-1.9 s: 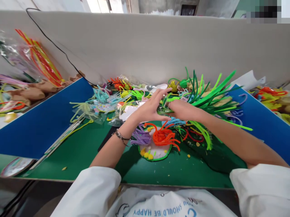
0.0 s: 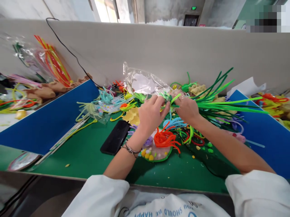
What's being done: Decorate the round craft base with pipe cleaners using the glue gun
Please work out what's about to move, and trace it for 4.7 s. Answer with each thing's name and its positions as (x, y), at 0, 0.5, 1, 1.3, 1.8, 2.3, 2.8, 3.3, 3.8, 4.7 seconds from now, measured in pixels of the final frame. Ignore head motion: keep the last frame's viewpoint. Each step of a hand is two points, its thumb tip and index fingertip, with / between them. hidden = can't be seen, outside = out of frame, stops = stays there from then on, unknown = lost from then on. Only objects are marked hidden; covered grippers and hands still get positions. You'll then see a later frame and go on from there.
bundle of green pipe cleaners: (204, 104) (213, 102) (206, 105) (202, 107) (199, 105) (199, 103) (196, 106) (191, 106) (188, 115) (174, 104)
clear plastic bag: (143, 83) (145, 99) (133, 86) (141, 112) (135, 112) (141, 105) (142, 105) (140, 107) (142, 109) (145, 102)
left hand: (170, 100)/(163, 107) (174, 107)/(170, 114) (175, 111)/(175, 110) (172, 118)/(176, 107) (169, 113)/(169, 103) (169, 109)/(167, 98) (169, 111)/(168, 97) (167, 112)/(169, 95) (161, 103)/(165, 101) (157, 97)/(159, 99)
right hand: (174, 103)/(171, 98) (172, 105)/(169, 106) unknown

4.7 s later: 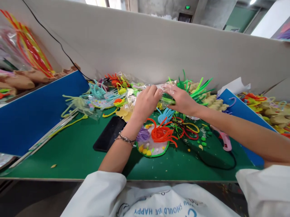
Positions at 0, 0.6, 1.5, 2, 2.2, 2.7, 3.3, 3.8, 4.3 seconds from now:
bundle of green pipe cleaners: (174, 98) (173, 93) (186, 90) (177, 84) (171, 78) (170, 80) (156, 66) (146, 88) (146, 88)
clear plastic bag: (145, 95) (145, 93) (154, 90) (162, 85) (165, 78) (168, 76) (156, 66) (145, 87) (145, 87)
left hand: (156, 92)/(157, 94) (148, 96)/(153, 90) (169, 91)/(180, 80) (165, 85)/(177, 65) (164, 83)/(175, 61) (167, 89)/(175, 62) (166, 68)/(166, 42) (163, 105)/(160, 98) (146, 138)/(145, 130)
right hand: (167, 105)/(159, 93) (177, 99)/(174, 97) (181, 95)/(177, 91) (182, 80)/(178, 76) (184, 81)/(181, 75) (182, 86)/(177, 77) (212, 90)/(210, 76) (216, 143)/(210, 140) (188, 149)/(184, 149)

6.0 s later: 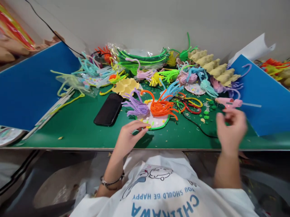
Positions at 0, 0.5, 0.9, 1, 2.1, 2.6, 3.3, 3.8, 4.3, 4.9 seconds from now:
pink glue gun: (230, 104) (233, 106) hidden hidden (183, 124) (183, 125) (187, 124) (195, 122) (194, 123) (193, 124)
small yellow pom-pom: (148, 127) (151, 124) (141, 118) (141, 119) (145, 125) (147, 126) (150, 126) stops
left hand: (149, 129)/(151, 129) (151, 124)/(152, 124) (142, 119)/(144, 117) (142, 120)/(144, 118) (144, 125)/(146, 123) (147, 127)/(148, 125) (151, 126)/(151, 125) (154, 130)/(153, 123) (151, 132)/(153, 127) (150, 133)/(152, 128)
right hand: (218, 117)/(221, 115) (225, 117)/(235, 111) unknown

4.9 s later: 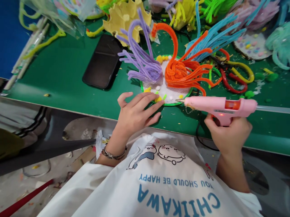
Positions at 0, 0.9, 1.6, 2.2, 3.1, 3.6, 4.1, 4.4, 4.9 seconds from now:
pink glue gun: (224, 108) (284, 106) outside outside (289, 103) (215, 99) stops
small green pom-pom: hidden hidden hidden hidden hidden hidden hidden (160, 101) (169, 103)
left hand: (159, 109)/(163, 103) (171, 115)/(174, 114) (256, 99)/(243, 102) (250, 96)/(243, 102) (157, 93)/(158, 93) (155, 99)/(157, 98) (154, 98)/(158, 97) (157, 98)/(161, 98) (170, 103)/(168, 101)
right hand: (209, 113)/(214, 113) (247, 111)/(264, 118) outside outside (248, 109)/(267, 117) (206, 109)/(214, 111) (208, 110)/(214, 110) (211, 111)/(214, 108) (212, 110)/(215, 109)

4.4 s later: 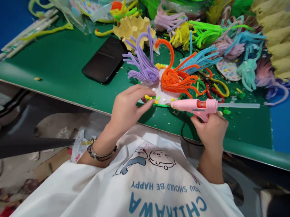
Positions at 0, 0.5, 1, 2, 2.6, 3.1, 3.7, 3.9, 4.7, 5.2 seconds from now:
pink glue gun: (199, 107) (199, 107) (202, 109) (209, 108) (214, 111) (285, 124) outside (278, 126) (203, 109) (201, 109)
small green pom-pom: (154, 100) (161, 105) (163, 105) hidden hidden (160, 105) (160, 105) (160, 105) hidden hidden
small green pom-pom: hidden hidden hidden hidden hidden hidden hidden hidden (157, 104) (165, 105)
left hand: (152, 97)/(155, 98) (162, 103)/(161, 102) (163, 103)/(162, 104) (163, 106)/(164, 105) (162, 104)/(164, 103) (221, 108)/(217, 109) (225, 120)/(218, 123) (211, 131)/(210, 134) (156, 105)/(159, 104) (160, 104)/(163, 104)
right hand: (196, 115)/(198, 114) (197, 115)/(199, 114) (199, 116)/(201, 113) (199, 116)/(203, 115) (203, 117)/(208, 118) (250, 123)/(256, 128) (254, 124)/(259, 129) (244, 123)/(249, 129) (195, 118)/(202, 118) (194, 117)/(198, 116)

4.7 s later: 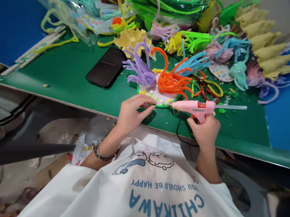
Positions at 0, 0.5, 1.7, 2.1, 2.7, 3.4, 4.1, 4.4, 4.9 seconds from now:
pink glue gun: (198, 108) (196, 109) (196, 110) (207, 112) (207, 112) (206, 113) stops
small green pom-pom: (154, 105) (162, 106) (166, 106) (167, 105) (168, 105) (167, 106) (164, 105) stops
left hand: (153, 105)/(156, 105) (157, 105)/(159, 105) (162, 105)/(164, 105) (165, 103)/(165, 105) (169, 108)/(167, 105) (167, 110)/(164, 107) (160, 100)/(161, 101) (160, 99)/(159, 103) (160, 100)/(159, 102)
right hand: (192, 118)/(198, 118) (191, 116)/(194, 116) (194, 118)/(196, 114) (197, 118)/(205, 121) stops

